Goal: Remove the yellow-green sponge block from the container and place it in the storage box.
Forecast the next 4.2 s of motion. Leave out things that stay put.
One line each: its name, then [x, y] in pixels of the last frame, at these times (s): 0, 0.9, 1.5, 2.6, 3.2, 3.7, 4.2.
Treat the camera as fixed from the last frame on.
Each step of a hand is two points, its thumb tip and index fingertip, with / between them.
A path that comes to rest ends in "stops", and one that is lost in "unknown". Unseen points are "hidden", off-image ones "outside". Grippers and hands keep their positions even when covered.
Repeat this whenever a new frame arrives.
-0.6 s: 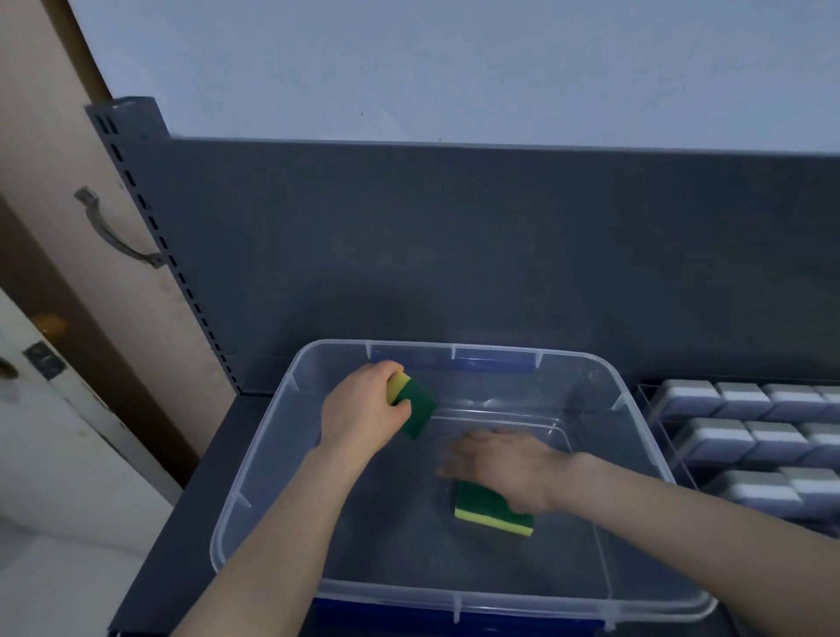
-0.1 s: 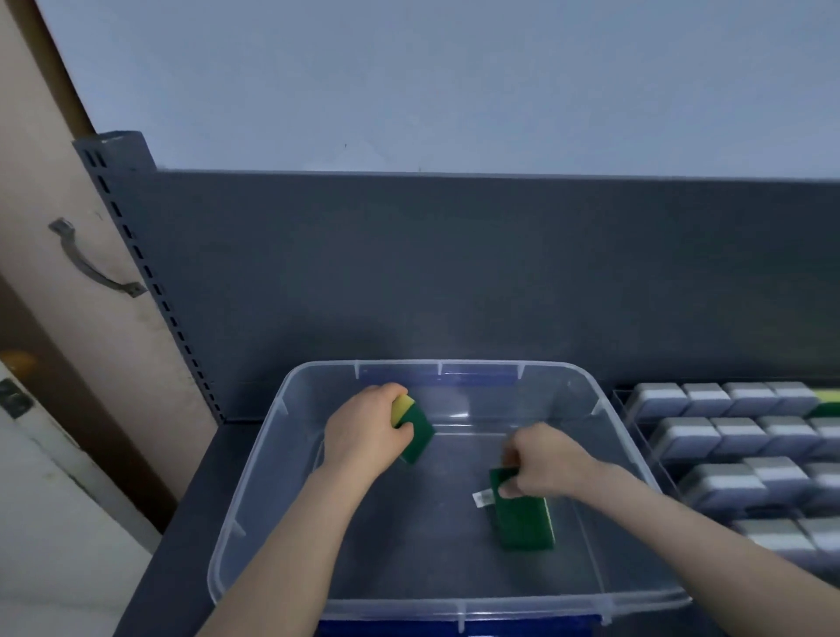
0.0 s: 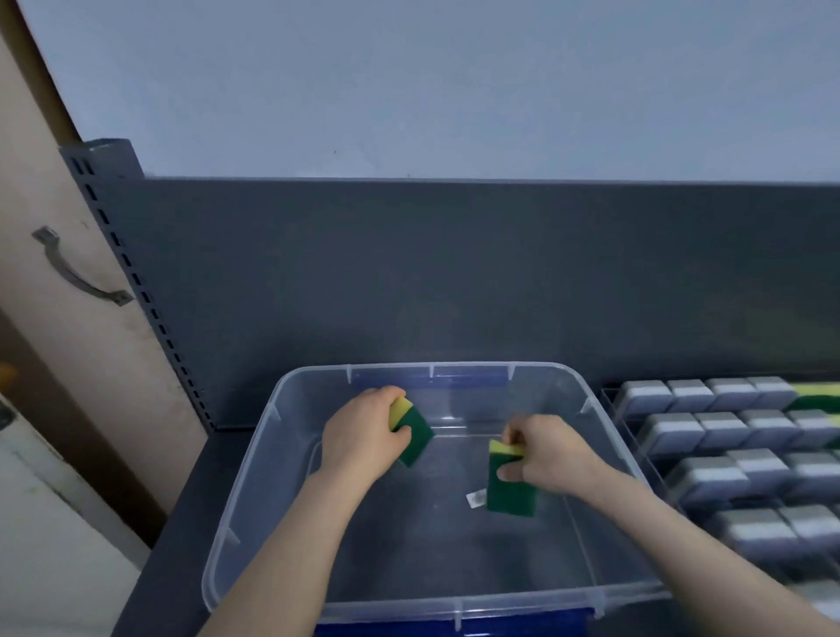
yellow-green sponge: [409, 429] [630, 433] outside outside outside outside outside
yellow-green sponge: [511, 479] [770, 504] outside outside outside outside outside
left hand: [404, 418]/[403, 387] [613, 442]/[642, 404] outside outside outside outside outside
right hand: [500, 472]/[509, 450] [767, 505]/[784, 461] outside outside outside outside outside

